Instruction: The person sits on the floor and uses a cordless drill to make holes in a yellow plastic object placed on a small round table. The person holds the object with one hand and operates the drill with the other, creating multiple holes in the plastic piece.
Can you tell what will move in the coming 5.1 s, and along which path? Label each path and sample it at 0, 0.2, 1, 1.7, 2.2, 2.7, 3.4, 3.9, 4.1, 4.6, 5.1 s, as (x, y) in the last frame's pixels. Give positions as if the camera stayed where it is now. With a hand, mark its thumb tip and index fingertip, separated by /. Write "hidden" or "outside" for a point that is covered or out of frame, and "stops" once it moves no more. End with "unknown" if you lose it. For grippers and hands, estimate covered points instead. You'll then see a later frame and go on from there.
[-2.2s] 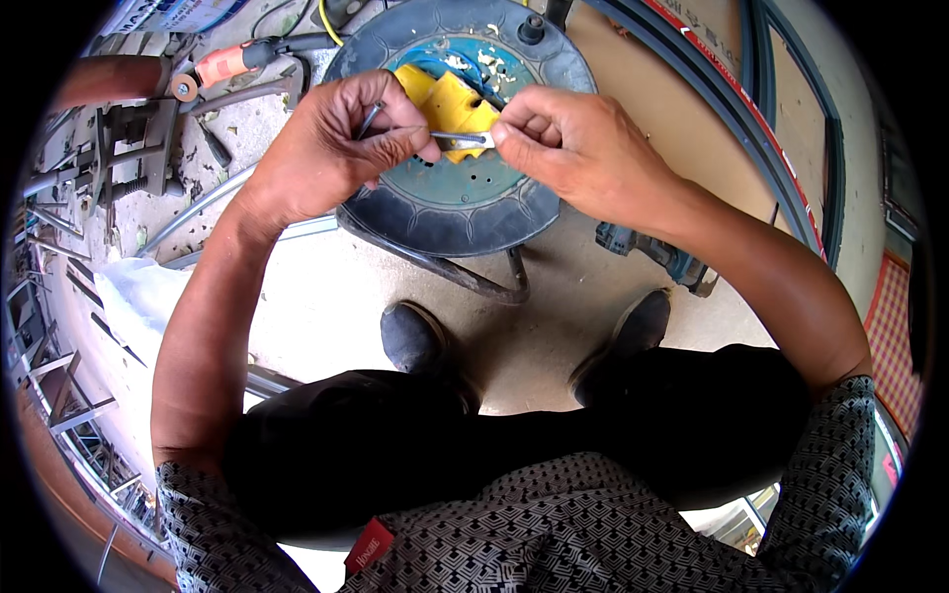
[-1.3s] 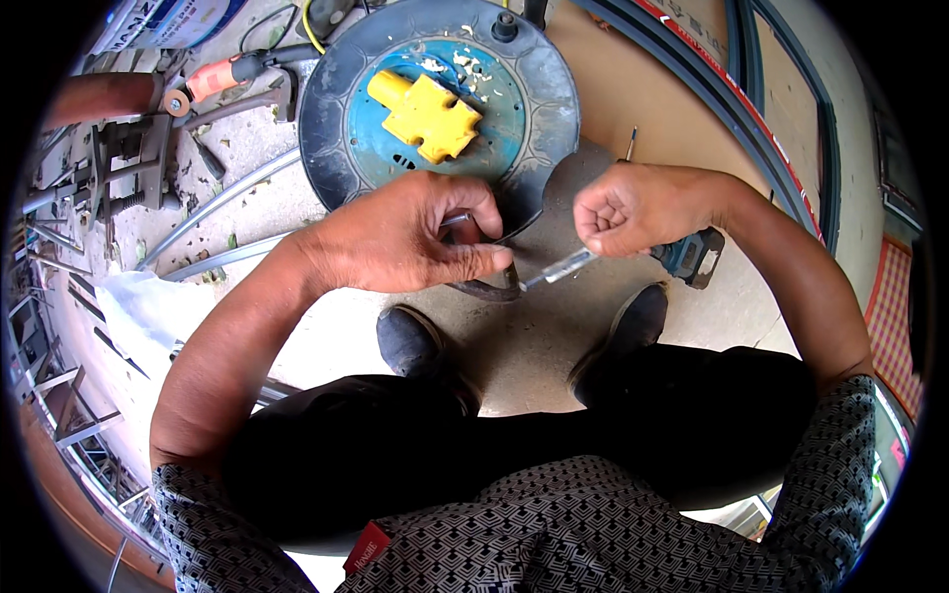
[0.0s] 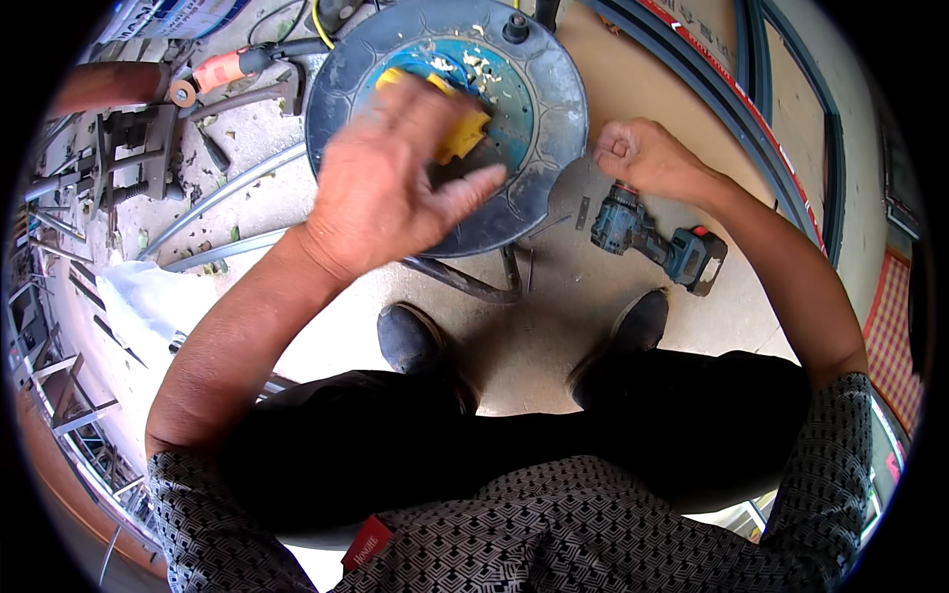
yellow plastic socket block: (452, 122) (439, 117) (441, 119) (438, 115) (437, 113) (463, 109) (477, 106) (492, 70) stops
left hand: (484, 172)/(466, 105) (470, 160)/(402, 51) (456, 157)/(410, 61) (413, 135)/(360, 53) (355, 74)/(347, 97) (367, 69)/(359, 93) (360, 70)/(351, 90) (355, 70)/(350, 97) (362, 82)/(354, 90) (356, 78)/(358, 79) (360, 92)/(358, 63)
right hand: (598, 160)/(605, 164) (595, 137)/(603, 140) (557, 112)/(587, 140) (569, 113)/(616, 115) (442, 164)/(478, 96) (464, 148)/(503, 97) (471, 131)/(513, 100) (491, 103)/(517, 64) (485, 97)/(510, 60) (480, 94)/(512, 57) (487, 89)/(513, 56)

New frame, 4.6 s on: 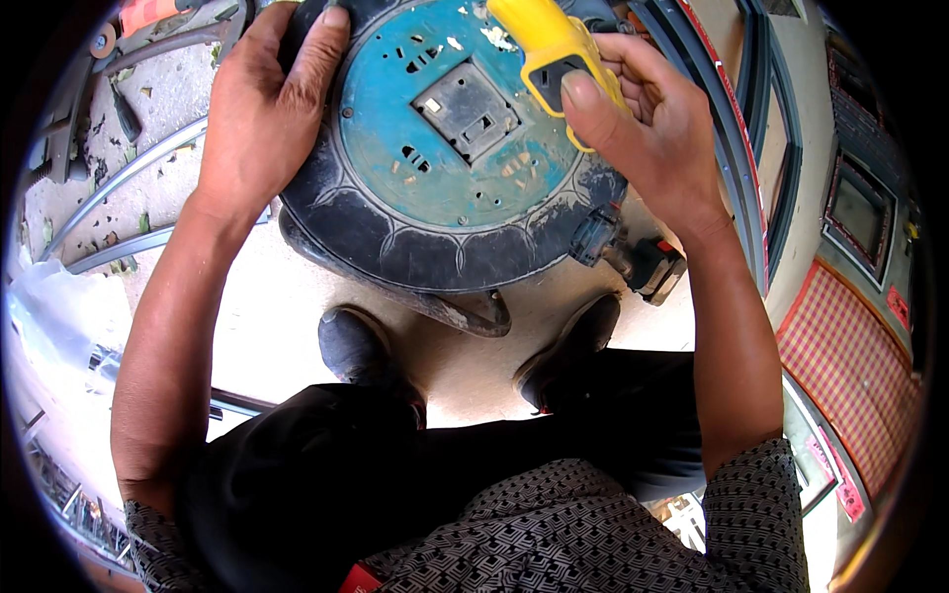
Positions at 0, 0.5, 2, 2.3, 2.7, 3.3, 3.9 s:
left hand: (349, 22)/(340, 25) (357, 45)/(371, 1) (384, 139)/(424, 107) (390, 149)/(438, 109) (390, 150)/(437, 108) (390, 149)/(441, 106) (404, 149)/(464, 111)
right hand: (555, 102)/(568, 51) (561, 96)/(567, 49) (549, 88)/(555, 62) (554, 86)/(559, 65) (549, 86)/(561, 65) (529, 83)/(556, 61) (545, 90)/(557, 68)

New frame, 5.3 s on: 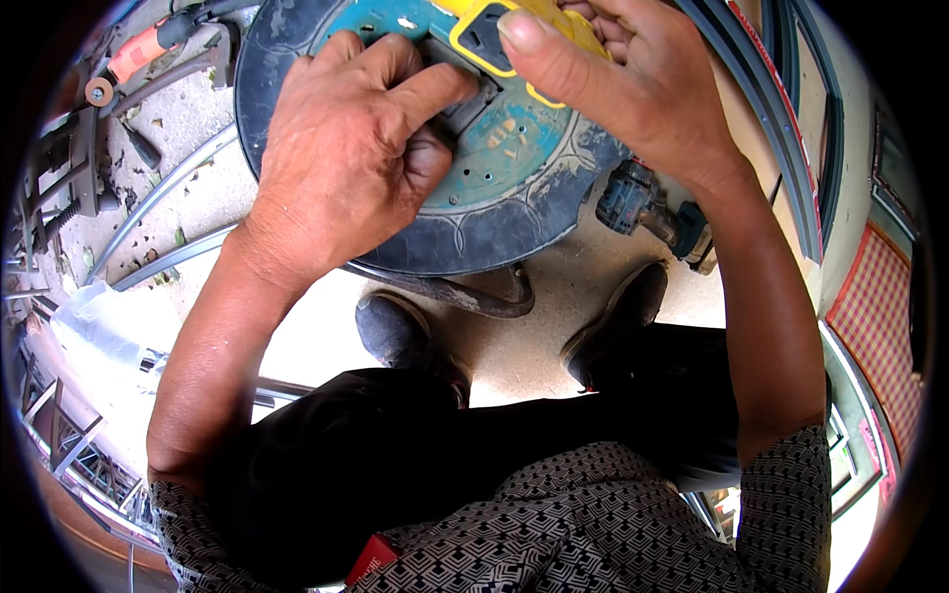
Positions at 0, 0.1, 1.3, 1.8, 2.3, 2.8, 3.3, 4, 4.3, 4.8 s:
yellow plastic socket block: (512, 27) (512, 23) (513, 21) (512, 23) (514, 24) (513, 23) (524, 32) (508, 27) (493, 46) (510, 35)
left hand: (398, 131)/(456, 92) (397, 132)/(456, 93) (407, 132)/(466, 94) (402, 131)/(462, 96) (413, 126)/(459, 96) (422, 113)/(458, 90) (425, 120)/(461, 101) (426, 131)/(456, 93) (432, 149)/(400, 66) (385, 111)/(361, 60)
right hand: (478, 53)/(525, 18) (471, 61)/(528, 16) (508, 45)/(529, 24) (510, 44)/(526, 21) (508, 46)/(527, 26) (500, 46)/(523, 22) (501, 55)/(529, 25) (477, 82)/outside (459, 108)/(536, 21) (491, 87)/(558, 16)

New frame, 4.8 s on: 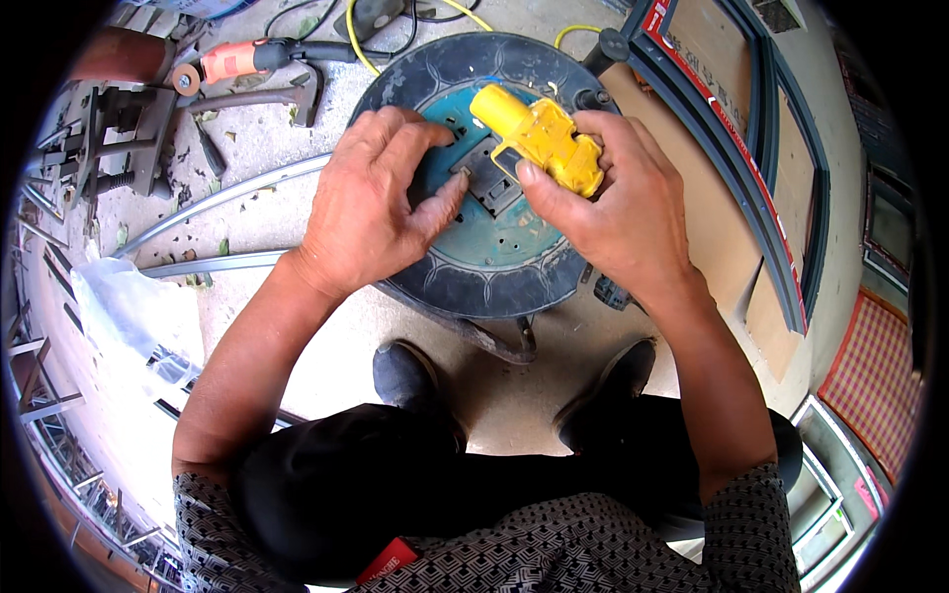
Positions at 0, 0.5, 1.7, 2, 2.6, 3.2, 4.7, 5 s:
yellow plastic socket block: (544, 141) (533, 124) (465, 153) (464, 150) (418, 96) (418, 106) (418, 100) (424, 100)
thin flat silver metal tool: hidden hidden hidden hidden (577, 275) (577, 275) hidden (696, 171)
left hand: (449, 182)/(442, 140) (420, 158)/(424, 127) (456, 210)/(425, 79) (461, 204)/(455, 91) (383, 145)/(412, 55) (419, 189)/(363, 82) (442, 156)/(367, 78) (447, 154)/(371, 74)
right hand: (528, 177)/(578, 128) (525, 144)/(565, 137) (550, 172)/(536, 163) (628, 171)/(615, 165) (618, 195)/(615, 173) (617, 185)/(616, 167) (600, 250)/(595, 232) (686, 160)/(688, 136)

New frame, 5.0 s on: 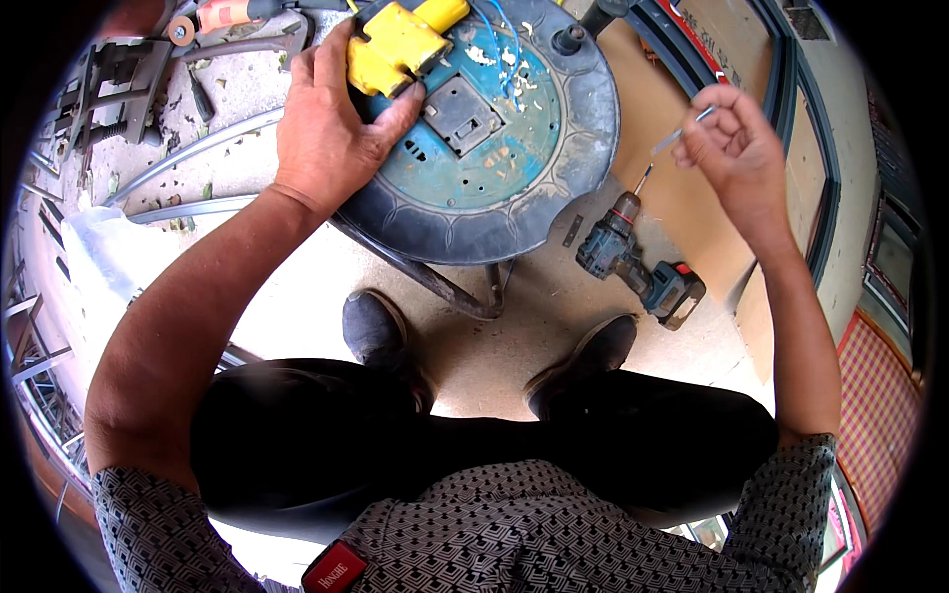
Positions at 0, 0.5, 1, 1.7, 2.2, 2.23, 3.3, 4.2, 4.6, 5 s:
thin flat silver metal tool: (684, 129) (537, 116) (521, 118) (514, 121) (501, 124) (499, 124) (476, 124) (467, 121) (453, 121) (439, 121)
right hand: (681, 126)/(685, 103) (535, 121)/(541, 112) (528, 121)/(526, 106) (528, 122)/(522, 111) (515, 127)/(524, 115) (513, 128)/(522, 114) (496, 134)/(515, 124) (488, 135)/(517, 136) (480, 129)/(525, 145) (487, 131)/(529, 145)

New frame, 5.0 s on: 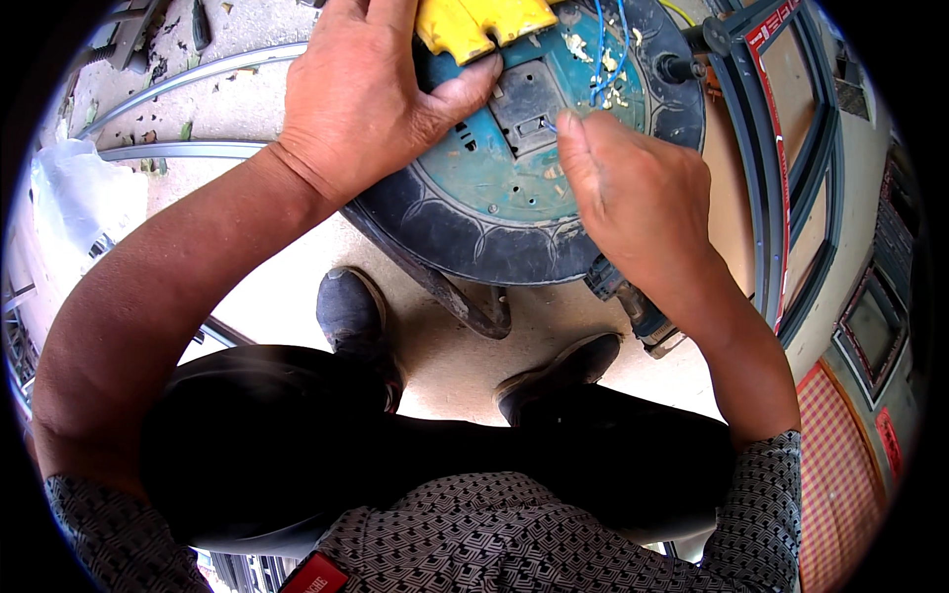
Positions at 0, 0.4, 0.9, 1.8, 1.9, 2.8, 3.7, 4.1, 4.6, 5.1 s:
yellow plastic socket block: (483, 18) (489, 17) (493, 20) stops
right hand: (554, 133)/(591, 160) (553, 136)/(589, 162) (560, 141)/(592, 164) (549, 156)/(578, 171) (549, 157)/(578, 173) (526, 180)/(558, 197) (558, 149)/(586, 165) (559, 148)/(589, 165) (558, 145)/(588, 167) (554, 131)/(598, 172)

